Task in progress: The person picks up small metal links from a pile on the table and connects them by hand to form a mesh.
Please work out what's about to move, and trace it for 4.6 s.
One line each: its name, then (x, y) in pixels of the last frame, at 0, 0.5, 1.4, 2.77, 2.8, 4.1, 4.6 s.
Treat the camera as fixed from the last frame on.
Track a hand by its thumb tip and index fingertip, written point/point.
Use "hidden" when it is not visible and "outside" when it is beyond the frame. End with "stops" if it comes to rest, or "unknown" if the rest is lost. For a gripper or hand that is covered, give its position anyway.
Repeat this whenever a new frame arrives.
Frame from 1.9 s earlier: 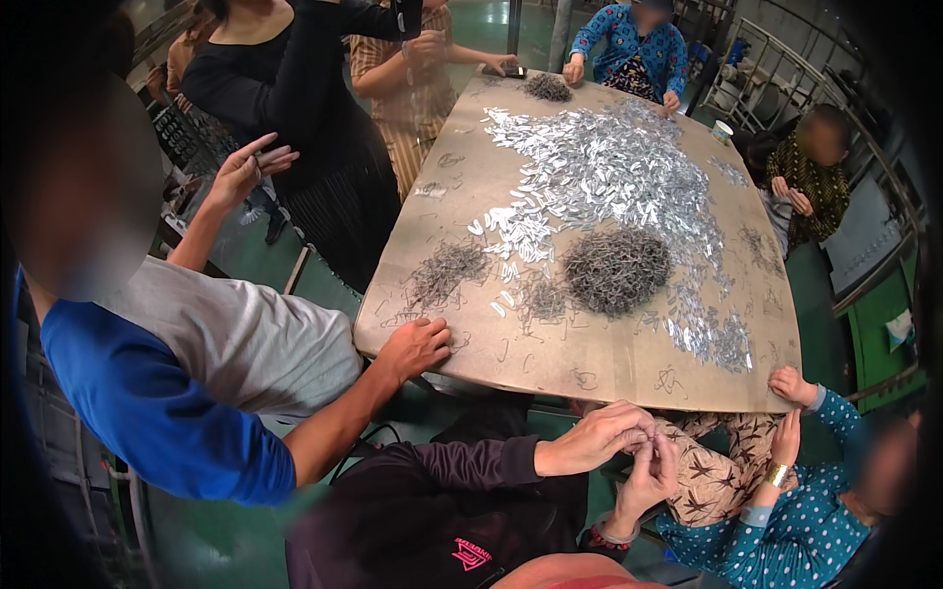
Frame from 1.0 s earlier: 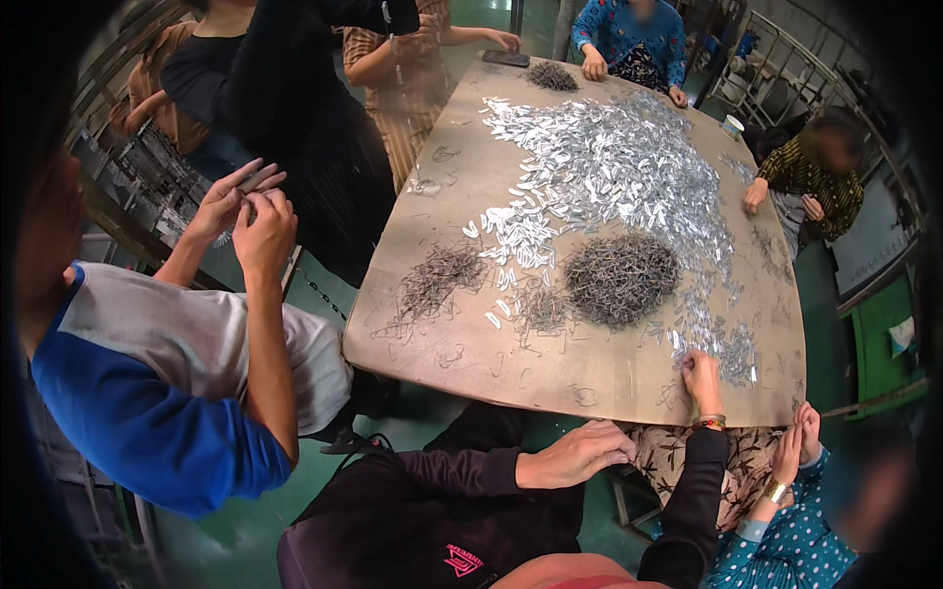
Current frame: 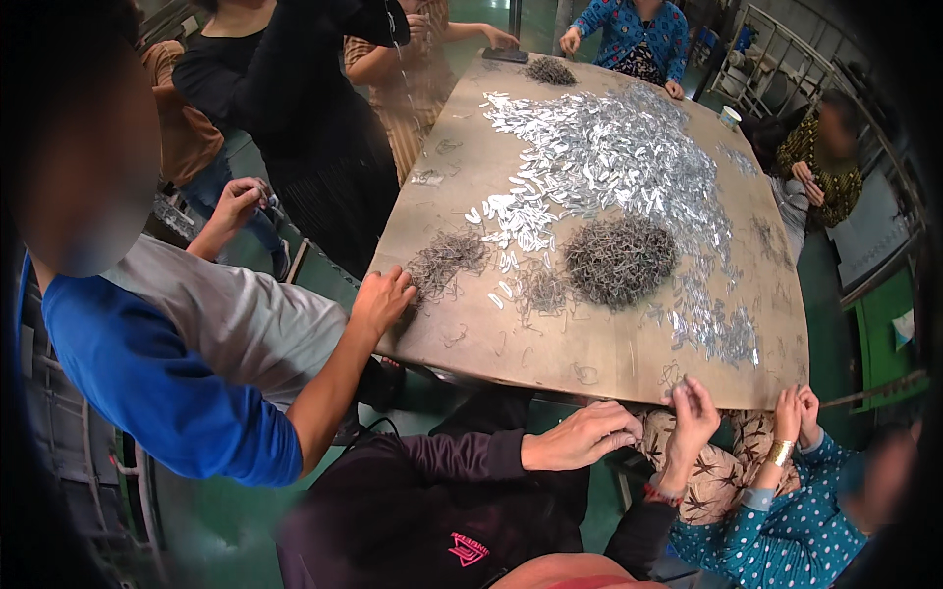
chain of linked metal pieces: (638, 437) (648, 429) (626, 423) (609, 439) (608, 439) (651, 436) (643, 435)
small flat silver link: (682, 381) (657, 426) hidden hidden hidden hidden hidden
left hand: (633, 442)/(635, 435) (635, 439)/(636, 429) (526, 306)/(521, 301) (556, 295)/(555, 289) (570, 309)/(570, 303) (639, 431)/(644, 425) (633, 434)/(636, 427)
right hand: (679, 388)/(684, 376) (657, 438)/(664, 427) (659, 434)/(672, 425) (656, 446)/(668, 438) (656, 447)/(668, 438) (706, 356)/(711, 347) (689, 346)/(689, 341)

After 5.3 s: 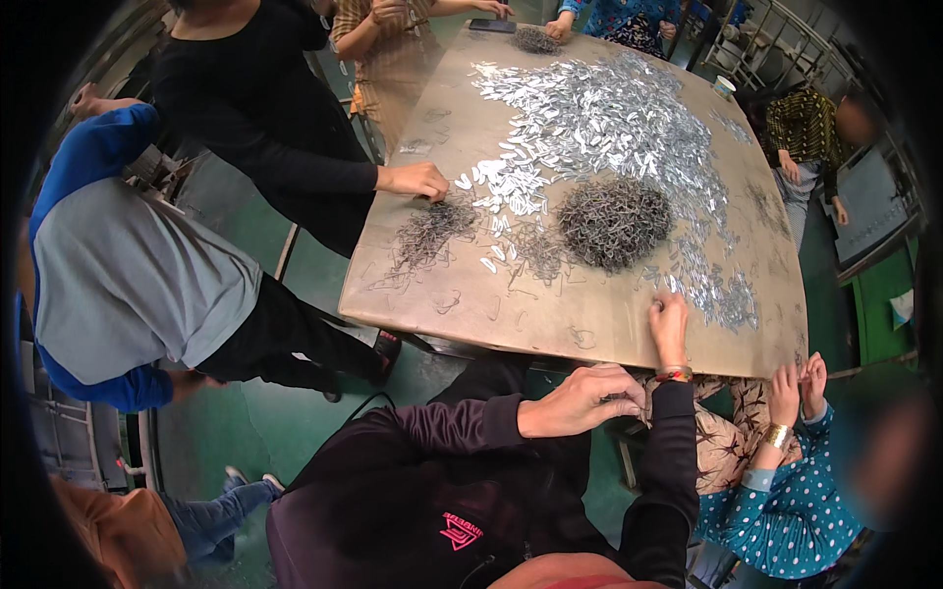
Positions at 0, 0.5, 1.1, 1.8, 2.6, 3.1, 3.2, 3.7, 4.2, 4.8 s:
chain of linked metal pieces: (633, 397) (626, 395) (640, 378) (596, 378) (644, 379) (615, 375) (625, 382) (616, 388) (641, 370) (595, 371)
small flat silver link: (659, 302) (641, 349) (646, 372) hidden hidden hidden hidden hidden hidden hidden
small flat silver link: hidden hidden hidden hidden hidden hidden hidden hidden (671, 355) (646, 361)
right hand: (661, 304)/(661, 295) (644, 355)/(645, 346) (644, 378)/(651, 370) (643, 375)/(649, 366) (642, 383)/(652, 370) (691, 335)/(695, 323) (690, 318)/(694, 310) (678, 311)/(685, 297) (670, 368)/(687, 348) (646, 369)/(660, 356)

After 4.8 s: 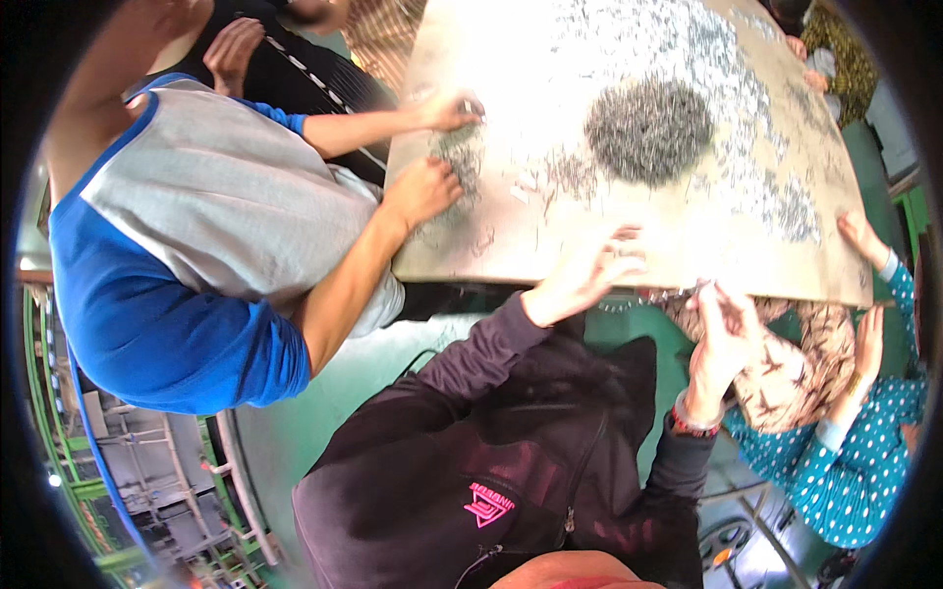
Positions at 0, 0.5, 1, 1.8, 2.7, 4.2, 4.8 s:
chain of linked metal pieces: (645, 300) (657, 301) (654, 322) (656, 322) (708, 303) (719, 313) (646, 325)
left hand: (633, 260)/(633, 234) (537, 195)/(532, 191) (594, 183)/(593, 174) (623, 205)/(623, 204) (698, 300)/(703, 294) (703, 319)/(705, 310) (603, 211)/(591, 205)
right hand: (703, 295)/(717, 280) (705, 300)/(716, 286) (706, 314)/(716, 303) (697, 326)/(711, 308) (727, 299)/(734, 281) (735, 316)/(751, 292) (711, 325)/(723, 309)

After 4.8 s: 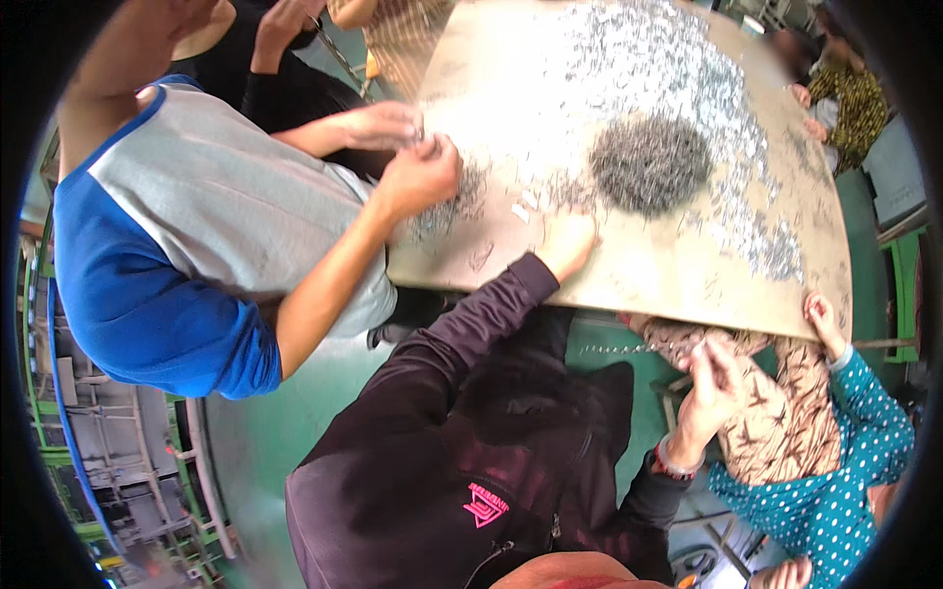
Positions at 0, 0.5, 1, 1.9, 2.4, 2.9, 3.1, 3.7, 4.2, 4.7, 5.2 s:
chain of linked metal pieces: (634, 349) (648, 351) (692, 357) (732, 458) (747, 516) (688, 383) (637, 344) (727, 377) (732, 374) (652, 341) (662, 342)
left hand: (598, 238)/(587, 232) (571, 207)/(572, 200) (686, 360)/(688, 350) (855, 402)/(868, 390) unknown

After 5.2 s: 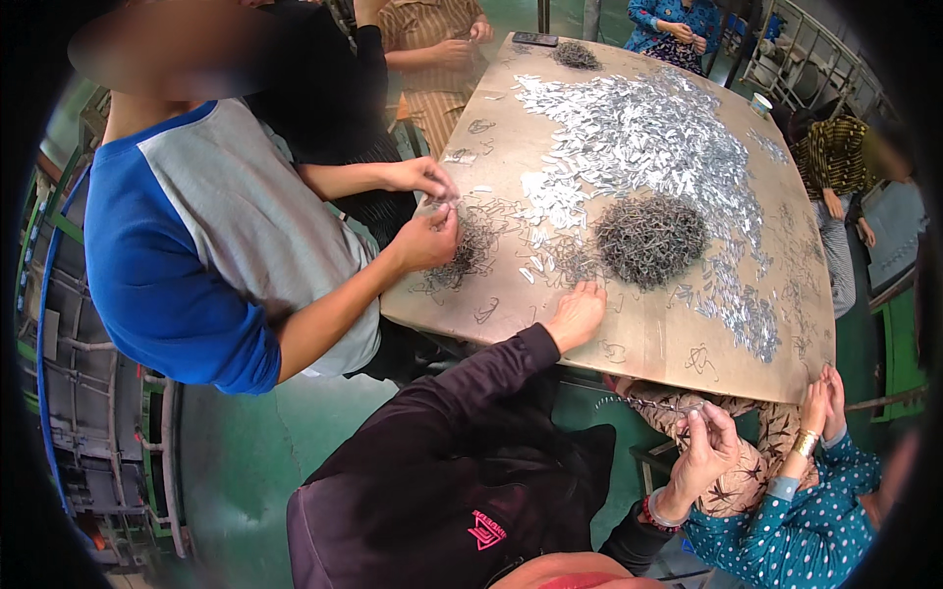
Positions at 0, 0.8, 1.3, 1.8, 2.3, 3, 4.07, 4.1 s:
chain of linked metal pieces: (645, 402) (701, 417) (776, 497) outside hidden outside hidden hidden
left hand: (593, 311)/(596, 302) (698, 418)/(700, 410) (790, 485)/(800, 474) (648, 431)/(648, 433) (649, 392)/(652, 392) (652, 386)/(651, 382) (561, 287)/(558, 277) (561, 282)/(560, 272)
right hand: (694, 415)/(705, 407) (698, 422)/(709, 413) (791, 503)/(796, 495) unknown

